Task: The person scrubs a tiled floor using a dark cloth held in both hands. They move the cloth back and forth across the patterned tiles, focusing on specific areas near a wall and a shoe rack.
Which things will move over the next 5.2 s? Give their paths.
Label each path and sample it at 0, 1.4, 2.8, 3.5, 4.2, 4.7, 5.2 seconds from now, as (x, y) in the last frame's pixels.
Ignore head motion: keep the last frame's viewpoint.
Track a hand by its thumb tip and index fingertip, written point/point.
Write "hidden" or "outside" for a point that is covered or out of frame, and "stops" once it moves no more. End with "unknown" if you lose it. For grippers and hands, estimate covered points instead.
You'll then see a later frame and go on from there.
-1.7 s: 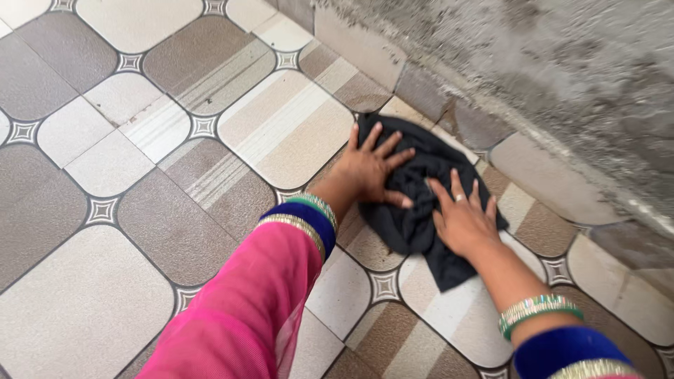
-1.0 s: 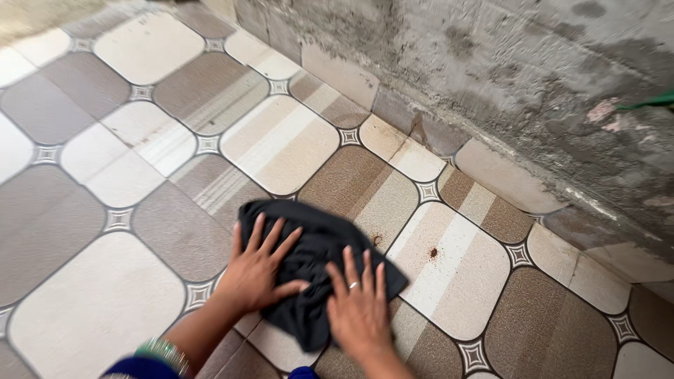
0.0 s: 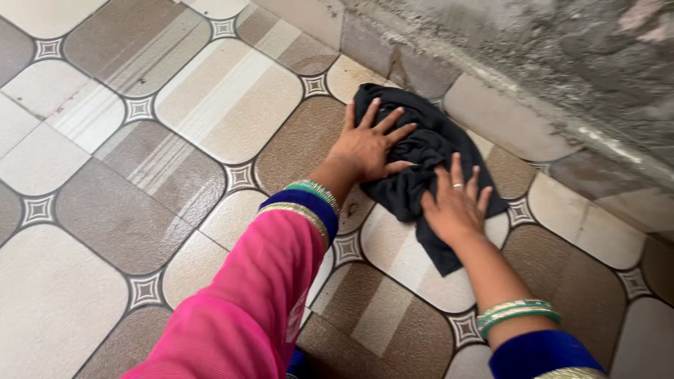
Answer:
dark cloth: (423, 164) (444, 295) (288, 274) (420, 368) (227, 260) (290, 289) (366, 270)
left hand: (412, 170)/(413, 124) (430, 299)/(439, 246) (284, 290)/(275, 237) outside/(397, 373) (231, 297)/(192, 244) (280, 335)/(255, 278) (360, 321)/(341, 253)
right hand: (423, 198)/(438, 167) (437, 335)/(462, 303) (292, 343)/(304, 293) outside/(451, 355) (247, 314)/(266, 267) (324, 337)/(329, 301) (400, 327)/(405, 292)

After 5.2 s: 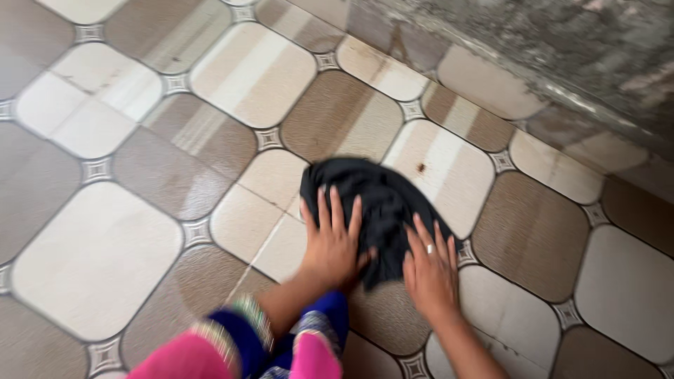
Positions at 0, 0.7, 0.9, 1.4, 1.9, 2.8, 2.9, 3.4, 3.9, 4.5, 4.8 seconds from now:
dark cloth: (377, 214) (433, 187) (439, 219) (531, 279) (502, 339) outside outside outside outside outside outside
left hand: (375, 254)/(356, 199) (431, 232)/(421, 178) (440, 272)/(428, 219) (515, 326)/(535, 271) outside/(501, 332) outside outside outside outside outside outside
right hand: (407, 259)/(410, 230) (461, 220)/(461, 194) (471, 261)/(468, 233) (538, 346)/(552, 321) outside outside outside outside outside outside outside

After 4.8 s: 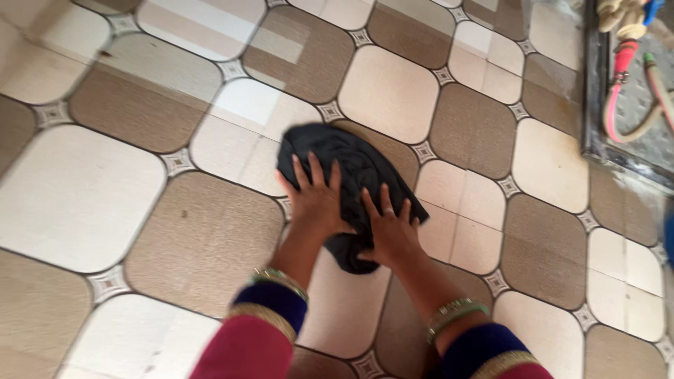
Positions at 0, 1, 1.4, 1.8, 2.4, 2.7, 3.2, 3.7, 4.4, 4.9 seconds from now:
dark cloth: (350, 189) (330, 142) (341, 155) (375, 245) (368, 179) (374, 209) (400, 250) (433, 131) (428, 251) (462, 146)
left hand: (354, 239)/(333, 162) (356, 173)/(315, 138) (352, 186)/(319, 149) (383, 285)/(360, 231) (376, 214)/(344, 176) (377, 259)/(351, 215) (415, 295)/(385, 240) (453, 178)/(426, 127) (446, 303)/(422, 254) (478, 198)/(453, 147)
right hand: (360, 264)/(365, 188) (378, 192)/(360, 131) (378, 197)/(375, 147) (396, 302)/(401, 248) (402, 229)/(396, 166) (407, 237)/(404, 197) (426, 282)/(430, 249) (437, 150)/(444, 123) (442, 271)/(452, 235) (468, 155)/(475, 131)

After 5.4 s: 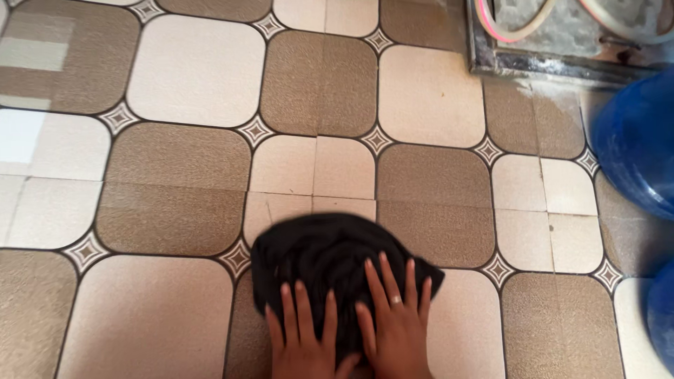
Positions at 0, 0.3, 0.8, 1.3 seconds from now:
dark cloth: (339, 276) (343, 198) (355, 133) (387, 279)
left hand: (360, 351)/(332, 279) (354, 255)/(327, 185) (376, 188)/(341, 127) (397, 349)/(375, 273)
right hand: (358, 298)/(368, 257) (366, 206)/(372, 167) (378, 144)/(380, 105) (410, 297)/(416, 253)

